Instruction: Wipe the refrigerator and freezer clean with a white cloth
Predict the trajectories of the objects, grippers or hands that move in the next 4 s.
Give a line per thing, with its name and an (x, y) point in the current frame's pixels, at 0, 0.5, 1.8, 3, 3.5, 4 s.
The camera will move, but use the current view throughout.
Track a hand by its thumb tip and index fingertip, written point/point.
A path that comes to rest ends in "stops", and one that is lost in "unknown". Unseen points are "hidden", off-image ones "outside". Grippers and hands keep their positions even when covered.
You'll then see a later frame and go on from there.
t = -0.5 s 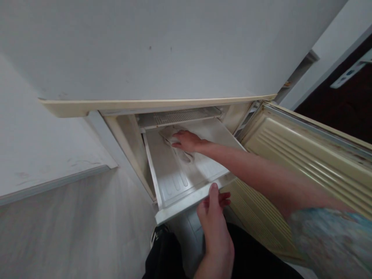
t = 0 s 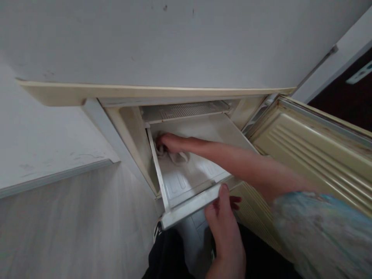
white cloth: (171, 152) (164, 135) (203, 167) (216, 137) (190, 137) (160, 137)
left hand: (222, 184)/(229, 191) (222, 185)/(232, 199) (222, 185)/(229, 197) (223, 185)/(230, 199) (222, 186)/(228, 197) (221, 186)/(232, 200)
right hand: (165, 148)/(158, 153) (177, 136)/(171, 137) (202, 160)/(198, 158) (215, 136)/(209, 136) unknown

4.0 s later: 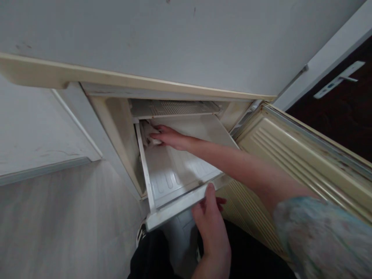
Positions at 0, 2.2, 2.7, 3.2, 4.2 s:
white cloth: (149, 134) (199, 124) (215, 152) (216, 171) (237, 239)
right hand: (151, 134)/(150, 130) (206, 128)/(205, 129) (222, 147)/(221, 147) (227, 175)/(231, 176) (233, 198)/(257, 219)

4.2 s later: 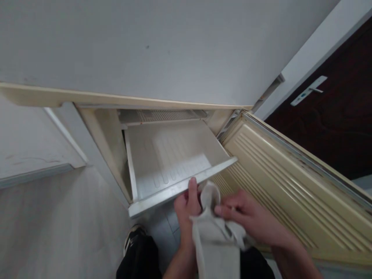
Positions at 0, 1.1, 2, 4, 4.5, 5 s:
white cloth: (215, 232) (197, 235) (215, 196) hidden hidden hidden
translucent plastic freezer drawer: hidden (183, 155) hidden hidden (171, 182) (172, 183)
right hand: (213, 196)/(234, 214) (188, 215)/(202, 227) (223, 183)/(222, 198) unknown

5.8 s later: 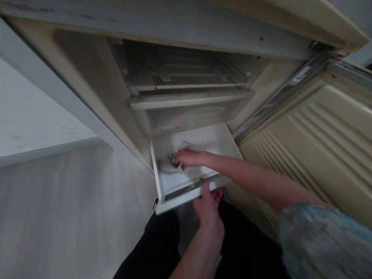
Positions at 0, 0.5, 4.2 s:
white cloth: (172, 162) (190, 129) (220, 155)
right hand: (183, 166)/(177, 167) (182, 139)/(182, 134) (231, 167)/(230, 168)

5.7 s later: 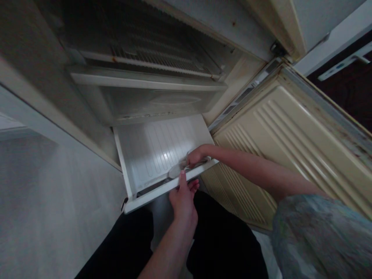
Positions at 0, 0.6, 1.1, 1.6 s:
white cloth: (179, 168) (201, 157) (223, 161) (228, 159)
translucent plastic freezer drawer: (164, 157) (165, 157) (167, 139) (154, 127)
left hand: (184, 172)/(186, 173) (184, 162)/(185, 163) (175, 140)/(174, 139) (162, 120)/(162, 120)
right hand: (192, 168)/(192, 170) (225, 145)/(216, 150) (247, 152)/(240, 152) (250, 150)/(243, 151)

